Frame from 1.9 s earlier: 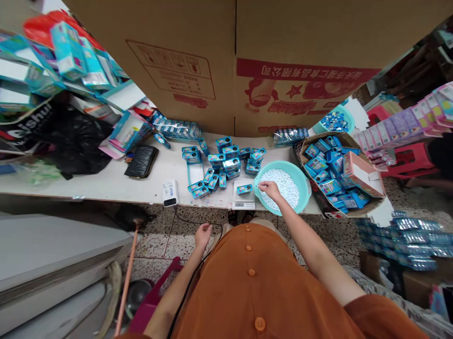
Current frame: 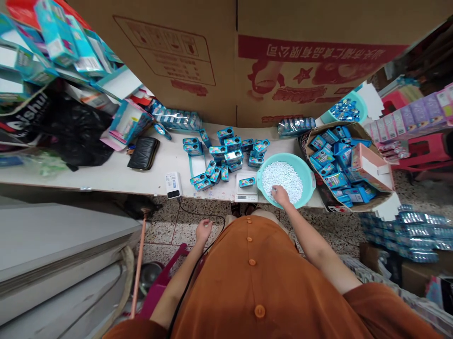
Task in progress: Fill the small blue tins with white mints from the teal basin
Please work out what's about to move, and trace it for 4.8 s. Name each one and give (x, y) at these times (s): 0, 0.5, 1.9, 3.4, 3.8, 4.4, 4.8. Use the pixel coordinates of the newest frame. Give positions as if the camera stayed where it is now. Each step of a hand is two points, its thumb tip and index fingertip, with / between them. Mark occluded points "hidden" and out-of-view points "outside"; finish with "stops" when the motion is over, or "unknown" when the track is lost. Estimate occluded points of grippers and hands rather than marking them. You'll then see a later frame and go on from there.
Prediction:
right hand: (272, 191)/(272, 187) (270, 191)/(269, 188) (277, 196)/(275, 194) (257, 181)/(255, 180) (254, 181)/(250, 180) (256, 180)/(253, 179) (258, 179)/(256, 178)

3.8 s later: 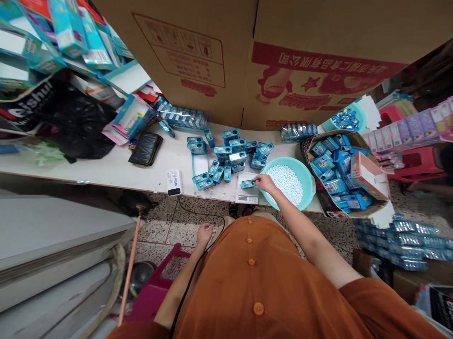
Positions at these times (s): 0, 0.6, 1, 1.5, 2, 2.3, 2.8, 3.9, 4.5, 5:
small blue tin: (247, 184) (247, 184) (247, 184) (247, 184) (251, 184) (247, 185) (195, 159) (198, 151) stops
left hand: (211, 226)/(210, 226) (211, 224)/(210, 223) (211, 223)/(210, 223) (217, 206)/(217, 206) (252, 189)/(251, 180) (246, 189)/(248, 183) (194, 161)/(194, 155) (194, 155)/(196, 143) (198, 192)/(203, 184) (199, 191)/(204, 189)
right hand: (257, 183)/(253, 181) (258, 182)/(256, 180) (260, 181)/(258, 180) (276, 191)/(274, 191) (277, 194)/(275, 194) (279, 197)/(277, 197) (272, 200)/(272, 200) (262, 215)/(262, 216) (256, 211)/(255, 212) (255, 213)/(254, 213)

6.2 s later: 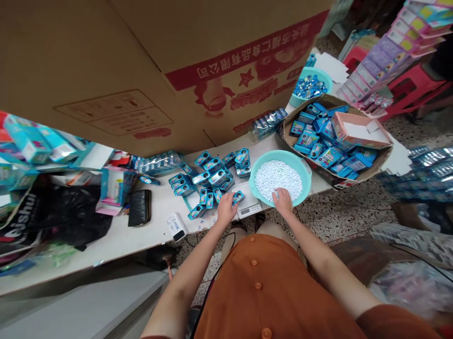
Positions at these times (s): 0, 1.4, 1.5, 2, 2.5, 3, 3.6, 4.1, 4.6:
left hand: (237, 202)/(236, 193) (235, 225)/(231, 218) (235, 225)/(231, 219) (235, 222)/(232, 217) (242, 204)/(235, 192) (238, 220)/(232, 210) (235, 225)/(231, 218) (230, 231)/(226, 225) (224, 236)/(221, 230)
right hand: (274, 193)/(274, 190) (274, 195)/(273, 192) (274, 195)/(273, 193) (274, 195)/(273, 193) (274, 195)/(273, 194) (271, 194)/(272, 191) (273, 193)/(271, 193) (258, 187)/(256, 186) (248, 191)/(243, 189)

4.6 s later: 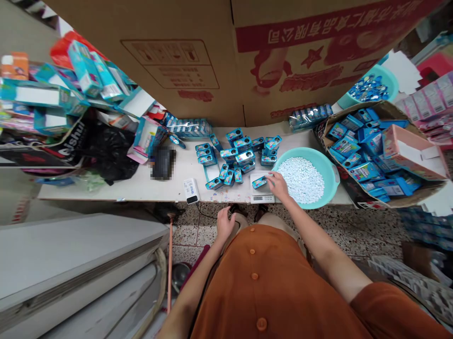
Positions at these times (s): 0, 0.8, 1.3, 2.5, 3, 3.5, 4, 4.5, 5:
small blue tin: (260, 182) (260, 182) (263, 181) (209, 166) stops
small blue tin: (214, 184) (214, 184) (214, 184) (214, 184) (214, 184) (212, 183) (240, 195) (258, 184) (258, 183)
left hand: (233, 214)/(231, 207) (238, 206)/(236, 200) (264, 187)/(263, 180) (208, 171)/(211, 163) (210, 167)/(207, 154) (213, 189)/(210, 183) (237, 200)/(239, 192) (258, 190)/(255, 178) (245, 210)/(241, 200)
right hand: (268, 180)/(264, 177) (291, 192)/(288, 188) (289, 192)/(287, 189) (292, 193)/(293, 192) (293, 193)/(292, 192) (292, 193)/(292, 192) (292, 194)/(289, 191) (290, 197)/(287, 194) (290, 197)/(286, 194)

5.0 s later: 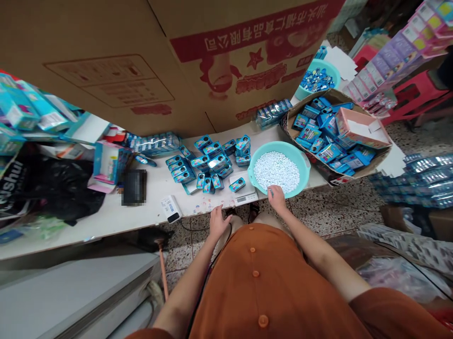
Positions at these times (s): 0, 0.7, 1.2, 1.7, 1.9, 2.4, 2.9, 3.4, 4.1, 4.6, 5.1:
left hand: (230, 214)/(224, 205) (231, 213)/(230, 209) (227, 218)/(226, 214) (227, 219)/(226, 216) (226, 217)/(225, 214) (225, 215)/(225, 213) (224, 217)/(224, 214) (223, 216)/(222, 214) (222, 213)/(222, 211) (229, 207)/(228, 205) (229, 215)/(229, 213)
right hand: (269, 190)/(266, 189) (268, 187)/(268, 184) (261, 180)/(262, 178) (260, 183)/(264, 186) (261, 181)/(265, 187) (273, 167)/(270, 170) (269, 174)/(268, 175) (262, 179)/(262, 178) (243, 181)/(238, 181) (243, 181)/(237, 182) (241, 194)/(240, 194)

